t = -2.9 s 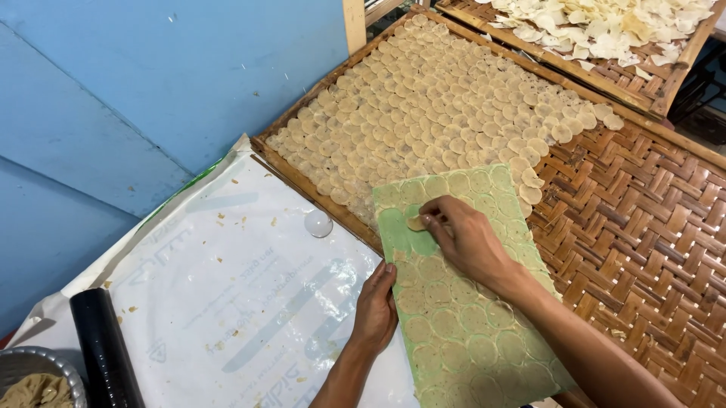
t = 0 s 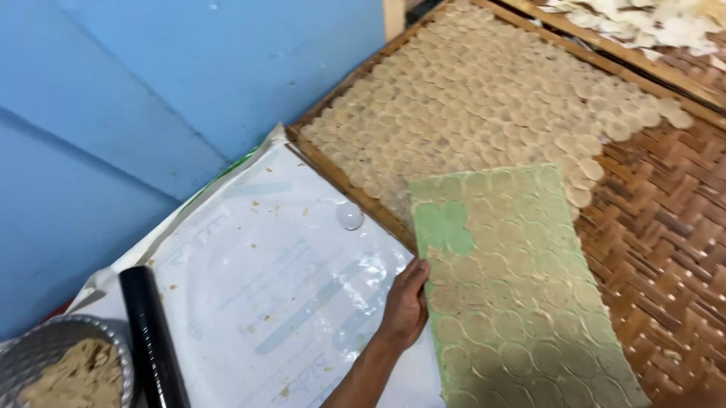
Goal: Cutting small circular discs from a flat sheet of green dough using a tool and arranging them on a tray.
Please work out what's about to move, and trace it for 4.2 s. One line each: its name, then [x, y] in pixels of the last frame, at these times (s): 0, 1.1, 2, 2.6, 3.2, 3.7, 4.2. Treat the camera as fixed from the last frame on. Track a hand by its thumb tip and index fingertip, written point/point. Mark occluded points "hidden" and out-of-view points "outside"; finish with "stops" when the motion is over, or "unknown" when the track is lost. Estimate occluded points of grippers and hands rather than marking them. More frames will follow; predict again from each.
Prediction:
thin beige dough disc: hidden hidden [560, 163] [439, 245] [452, 237] [440, 247] [482, 223]
left hand: [424, 264]/[442, 250] [429, 266]/[449, 253] [429, 265]/[448, 255] [432, 267]/[448, 253] [432, 267]/[448, 256] [435, 269]/[449, 257] [444, 271]/[449, 260]
right hand: [413, 381]/[406, 358] [432, 201]/[434, 195] [578, 164]/[569, 160] [442, 244]/[442, 240] [459, 239]/[458, 233] [447, 251]/[446, 246] [496, 227]/[493, 222]

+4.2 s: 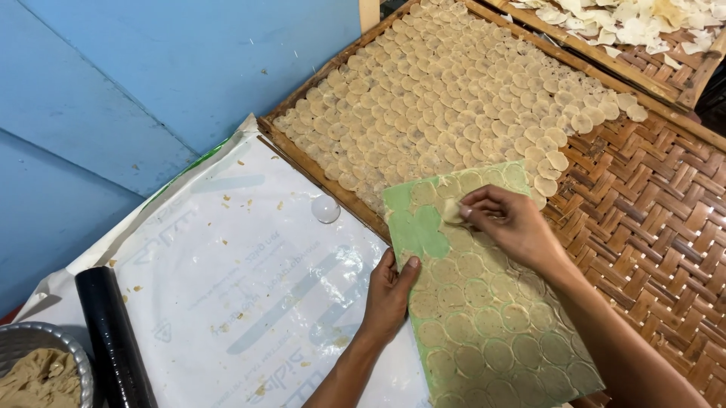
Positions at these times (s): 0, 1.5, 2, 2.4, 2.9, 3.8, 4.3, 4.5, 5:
small clump of dough scraps: hidden [411, 258] [416, 248] [420, 240] [409, 254] [421, 253] [425, 238] [427, 239] [431, 235]
left hand: [417, 262]/[422, 251] [389, 253]/[421, 246] stops
right hand: [466, 215]/[462, 210] [564, 152]/[581, 135] [419, 265]/[416, 250] [430, 243]/[425, 235] [420, 260]/[417, 253] [429, 257]/[427, 255] [432, 242]/[431, 236] [434, 243]/[431, 236] [434, 263]/[427, 256]

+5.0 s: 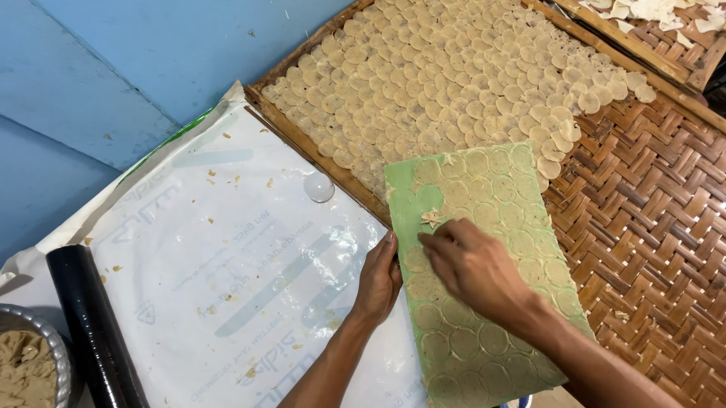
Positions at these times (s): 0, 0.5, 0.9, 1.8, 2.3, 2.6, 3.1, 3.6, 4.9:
thin beige dough disc: [417, 260] [419, 259] [418, 258] [578, 129] [580, 119] hidden hidden hidden hidden
thin beige dough disc: hidden hidden hidden hidden hidden hidden hidden [445, 174] [592, 136]
left hand: [392, 238]/[415, 233] [390, 240]/[411, 231] [389, 240]/[410, 232] [392, 238]/[419, 227] [397, 237]/[422, 229] [398, 236]/[419, 236] [400, 238]/[416, 246] [407, 242]/[428, 233] [404, 243]/[423, 231]
right hand: [435, 248]/[426, 240] [425, 255]/[422, 249] [437, 254]/[430, 247] [591, 128]/[593, 125] [594, 112]/[593, 111] [565, 129]/[576, 115] [438, 178]/[439, 157] [443, 177]/[445, 172] [602, 138]/[606, 134]

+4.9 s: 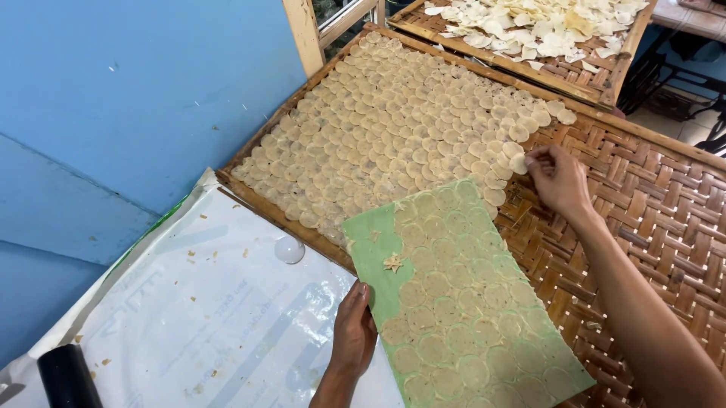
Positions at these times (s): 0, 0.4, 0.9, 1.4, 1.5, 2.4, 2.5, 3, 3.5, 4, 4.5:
green sheet with cut dough: [456, 306] [457, 303] [455, 301] [425, 291] [426, 292] [436, 301] [436, 300] [437, 300] [438, 299] [439, 298] [446, 297]
thin beige dough disc: [520, 163] [523, 142] [516, 141] hidden hidden hidden hidden hidden hidden hidden hidden
thin beige dough disc: hidden hidden hidden hidden hidden hidden hidden hidden [395, 231] [401, 224] [493, 178]
small clump of dough scraps: [392, 263] [393, 263] [393, 260] [371, 256] [373, 259] [381, 261] stops
left hand: [367, 289]/[385, 275] [366, 288]/[384, 275] [367, 285]/[385, 278] [349, 285]/[364, 274] [352, 287]/[367, 273] [358, 290]/[374, 274] stops
right hand: [527, 164]/[530, 159] [532, 138]/[535, 138] [524, 141]/[535, 126] [411, 233]/[404, 217] [401, 235]/[394, 216] [397, 229]/[399, 223] [397, 229]/[399, 223] [401, 232]/[405, 227] [406, 234]/[407, 228] [416, 223]/[417, 216] [504, 178]/[506, 173]

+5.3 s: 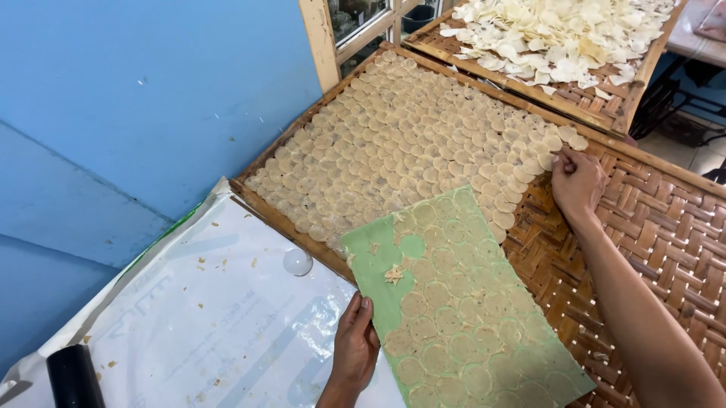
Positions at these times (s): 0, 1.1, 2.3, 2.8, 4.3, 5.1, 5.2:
green sheet with cut dough: [456, 311] [437, 314] [441, 312] [446, 306] [441, 298] [442, 309] [443, 312]
thin beige dough disc: hidden hidden [414, 270] [481, 221] [548, 158] stops
right hand: [558, 159]/[563, 154] [413, 244]/[407, 230] [421, 274]/[420, 266] [492, 221]/[491, 211] [508, 192]/[507, 180] [417, 285]/[416, 278] [413, 280]/[414, 272]

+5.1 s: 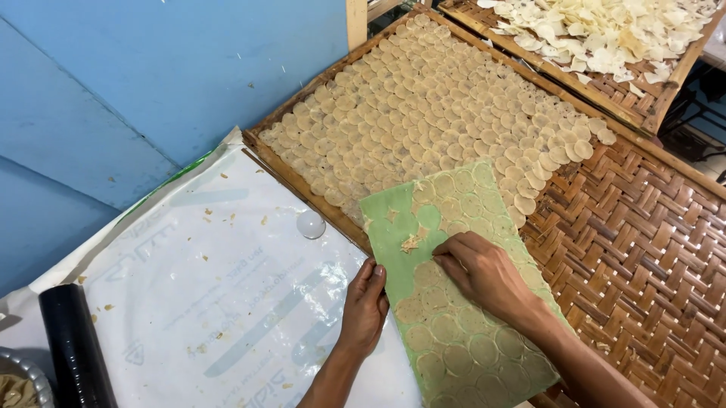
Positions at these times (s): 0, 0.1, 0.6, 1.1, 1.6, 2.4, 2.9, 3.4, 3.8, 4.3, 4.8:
thin beige dough disc: hidden hidden hidden [434, 278] [435, 279] [562, 206] [610, 152] [611, 132] [605, 134] stops
left hand: [383, 269]/[400, 258] [384, 272]/[399, 259] [384, 272]/[400, 258] [385, 272]/[399, 258] [386, 272]/[400, 257] [384, 271]/[396, 257] [384, 270]/[396, 257] [385, 269]/[398, 257] [396, 272]/[404, 255] stops
right hand: [440, 261]/[439, 255] [438, 255]/[439, 248] [426, 248]/[422, 238] [438, 282]/[437, 271] [439, 283]/[439, 278] [563, 215]/[564, 208] [610, 159]/[612, 161] [614, 141]/[615, 135] [606, 144]/[612, 138] [469, 238]/[466, 222] [467, 235]/[471, 226]

